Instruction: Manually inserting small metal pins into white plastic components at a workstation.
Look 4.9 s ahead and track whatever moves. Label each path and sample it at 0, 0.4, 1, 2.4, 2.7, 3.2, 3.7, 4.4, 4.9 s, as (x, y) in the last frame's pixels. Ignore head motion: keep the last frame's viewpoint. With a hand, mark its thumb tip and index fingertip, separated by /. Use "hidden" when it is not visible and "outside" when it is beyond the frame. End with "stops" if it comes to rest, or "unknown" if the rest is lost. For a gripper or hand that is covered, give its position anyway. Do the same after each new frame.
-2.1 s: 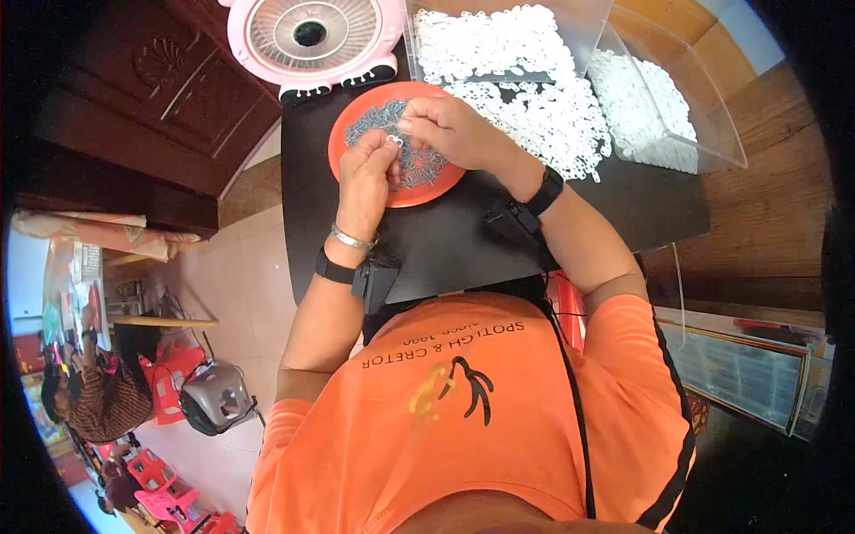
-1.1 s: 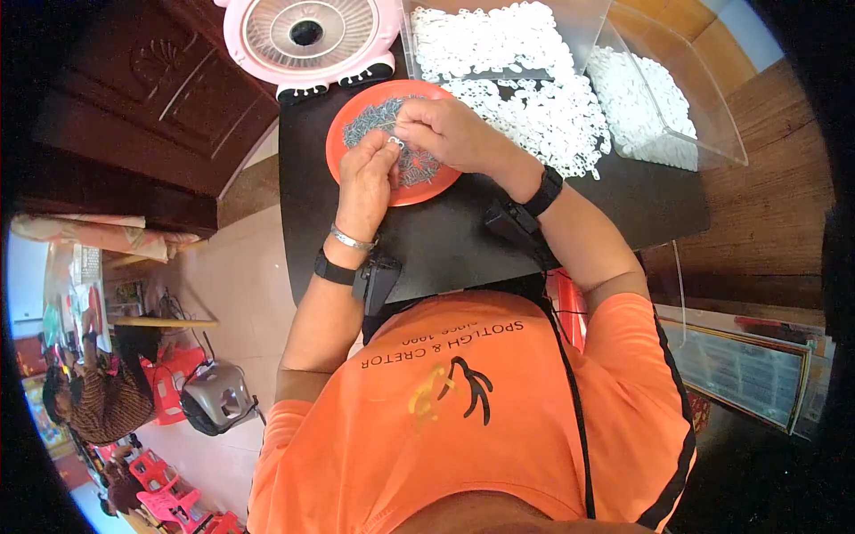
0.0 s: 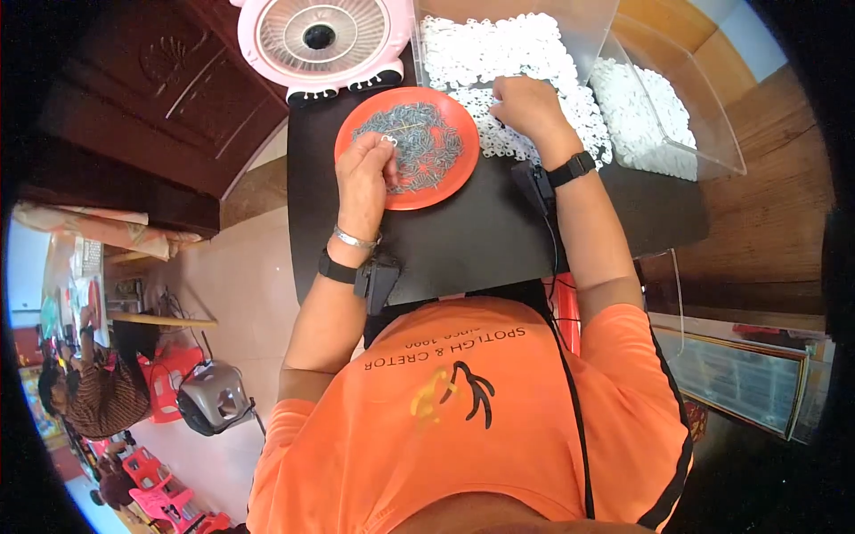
small white plastic ring component: (387, 139) (367, 134) (368, 135) (383, 137) (402, 144) stops
left hand: (386, 141)/(392, 159) (363, 137)/(374, 149) (365, 137)/(376, 147) (378, 139)/(385, 153) (398, 149)/(402, 163) (400, 152)/(404, 167) (400, 153)/(402, 168) (403, 155)/(406, 172) (396, 151)/(401, 168)
right hand: (504, 105)/(506, 102) (474, 94)/(476, 92) (422, 165)/(416, 157) (411, 139)/(400, 130) (415, 137)/(405, 127) (417, 138)/(410, 129) (416, 138)/(411, 128) (414, 142)/(413, 134) (416, 136)/(405, 126)

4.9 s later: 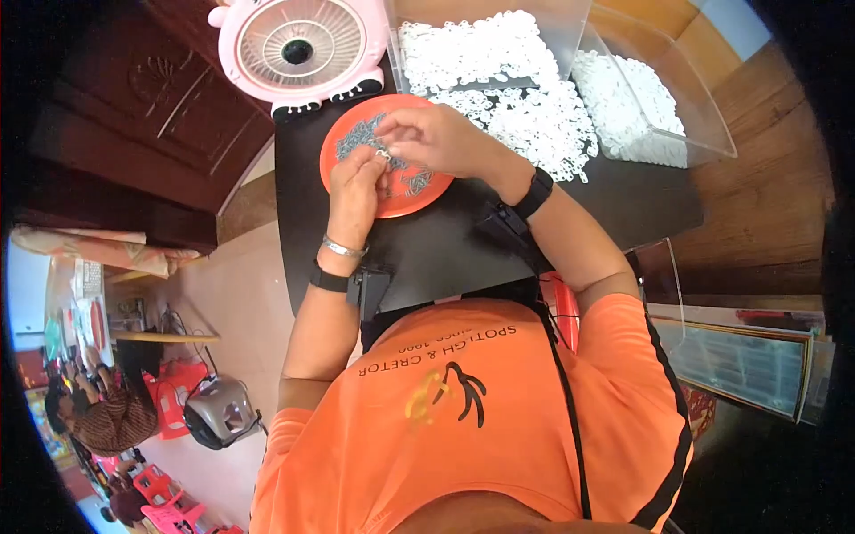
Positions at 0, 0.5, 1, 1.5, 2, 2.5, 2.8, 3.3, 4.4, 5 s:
small white plastic ring component: (383, 154) (372, 148) (383, 151) (389, 157) (383, 154) (370, 149) (370, 150) (372, 149) (363, 146) (377, 152)
left hand: (379, 159)/(385, 174) (367, 150)/(375, 162) (381, 153)/(384, 168) (384, 159)/(391, 174) (380, 157)/(386, 172) (369, 152)/(374, 168) (368, 152)/(373, 167) (370, 152)/(375, 166) (355, 149)/(368, 157) (374, 155)/(379, 170)
right hand: (397, 142)/(386, 133) (409, 115)/(399, 113) (389, 142)/(389, 148) (393, 147)/(403, 145) (396, 124)/(399, 132) (483, 65)/(488, 67) (480, 87)/(482, 86) (468, 93)/(472, 91) (384, 154)/(366, 144) (394, 132)/(381, 125)

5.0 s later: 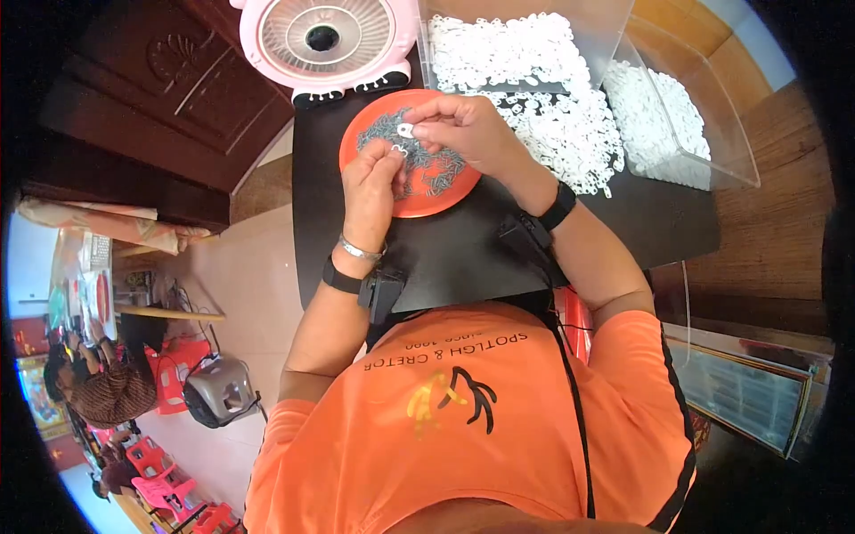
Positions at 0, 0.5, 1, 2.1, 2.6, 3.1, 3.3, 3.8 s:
white plastic disc with hole: (405, 129) (401, 137) (397, 140) (399, 143) (402, 150) stops
right hand: (418, 130)/(406, 122) (412, 139)/(402, 132) (407, 144)/(398, 139) (402, 166)/(393, 139) (404, 165)/(392, 144) (403, 162)/(392, 142) (404, 163)/(392, 145) (408, 157)/(396, 145)

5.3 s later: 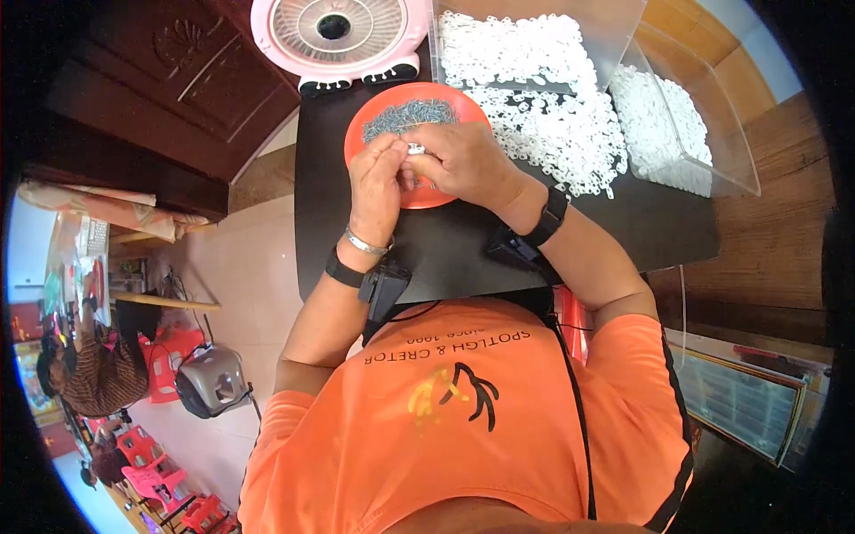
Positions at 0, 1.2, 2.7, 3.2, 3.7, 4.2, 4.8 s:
white plastic disc with hole: (415, 147) (406, 141) (401, 132) (408, 135) (411, 139) stops
left hand: (399, 143)/(412, 158) (390, 135)/(403, 152) (383, 134)/(401, 148) (394, 140)/(402, 150) (399, 140)/(407, 156) (394, 139)/(404, 153) (394, 133)/(409, 152)
right hand: (411, 160)/(407, 142) (406, 160)/(402, 137) (405, 151)/(413, 150) (407, 156)/(422, 162) (408, 159)/(428, 164) (409, 167)/(398, 138) (410, 165)/(404, 143)

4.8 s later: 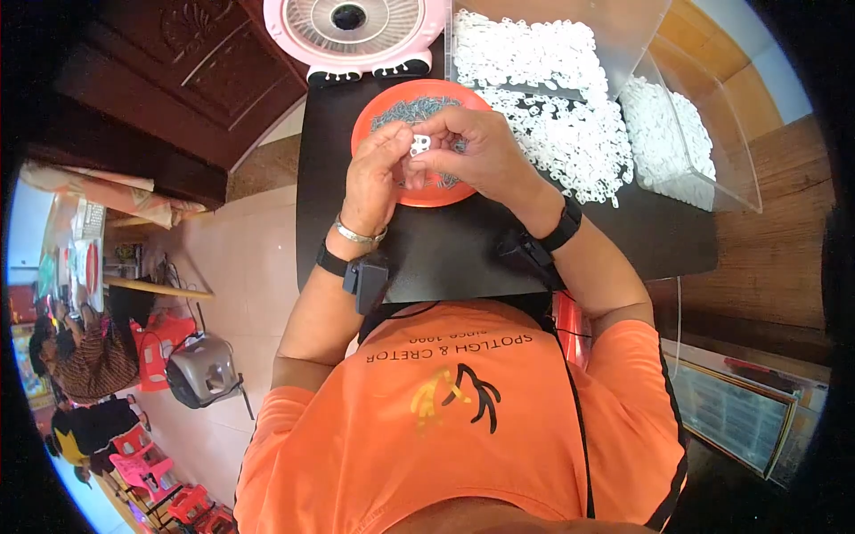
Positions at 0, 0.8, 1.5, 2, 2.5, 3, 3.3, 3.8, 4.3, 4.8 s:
white plastic disc with hole: (421, 140) (421, 138) (419, 145) (420, 147) (417, 135) (390, 124) (394, 123) (402, 124) (394, 125) (402, 124)
left hand: (405, 128)/(419, 148) (404, 130)/(421, 148) (396, 135)/(423, 143) (397, 136)/(419, 149) (400, 133)/(415, 147) (382, 126)/(396, 137) (382, 124)/(391, 140) (390, 127)/(402, 140) (379, 125)/(393, 139) (389, 126)/(402, 142)
right hand: (420, 162)/(415, 139) (419, 153)/(416, 131) (417, 158)/(417, 135) (416, 161)/(416, 139) (421, 153)/(408, 128) (419, 151)/(408, 123) (420, 146)/(409, 126) stops

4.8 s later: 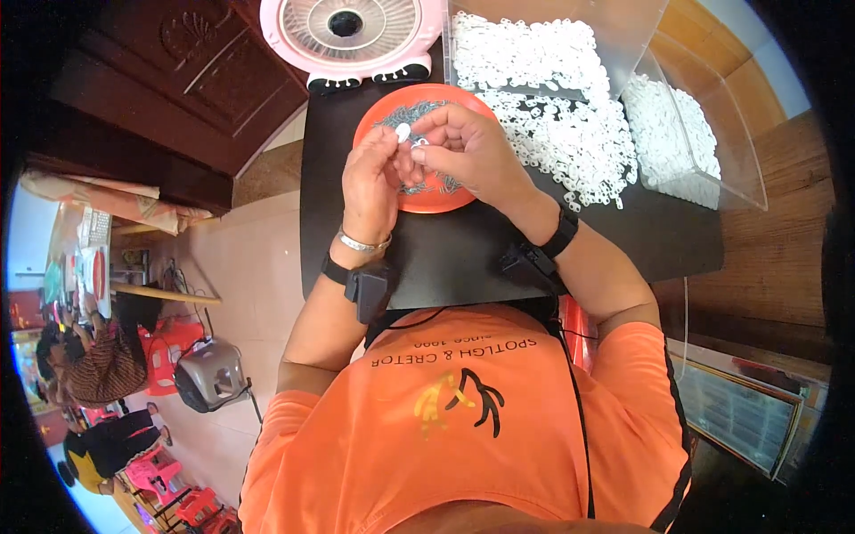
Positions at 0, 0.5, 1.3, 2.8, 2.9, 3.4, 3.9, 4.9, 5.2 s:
white plastic disc with hole: (402, 131) (403, 131) (405, 132) (415, 136) (415, 138) (415, 136) (416, 136) (419, 141) (421, 142)
left hand: (389, 133)/(403, 149) (389, 134)/(403, 148) (391, 134)/(404, 148) (402, 137)/(414, 152) (401, 138)/(414, 153) (400, 139)/(412, 154) (400, 136)/(414, 149) (404, 141)/(418, 153) (406, 141)/(418, 154)

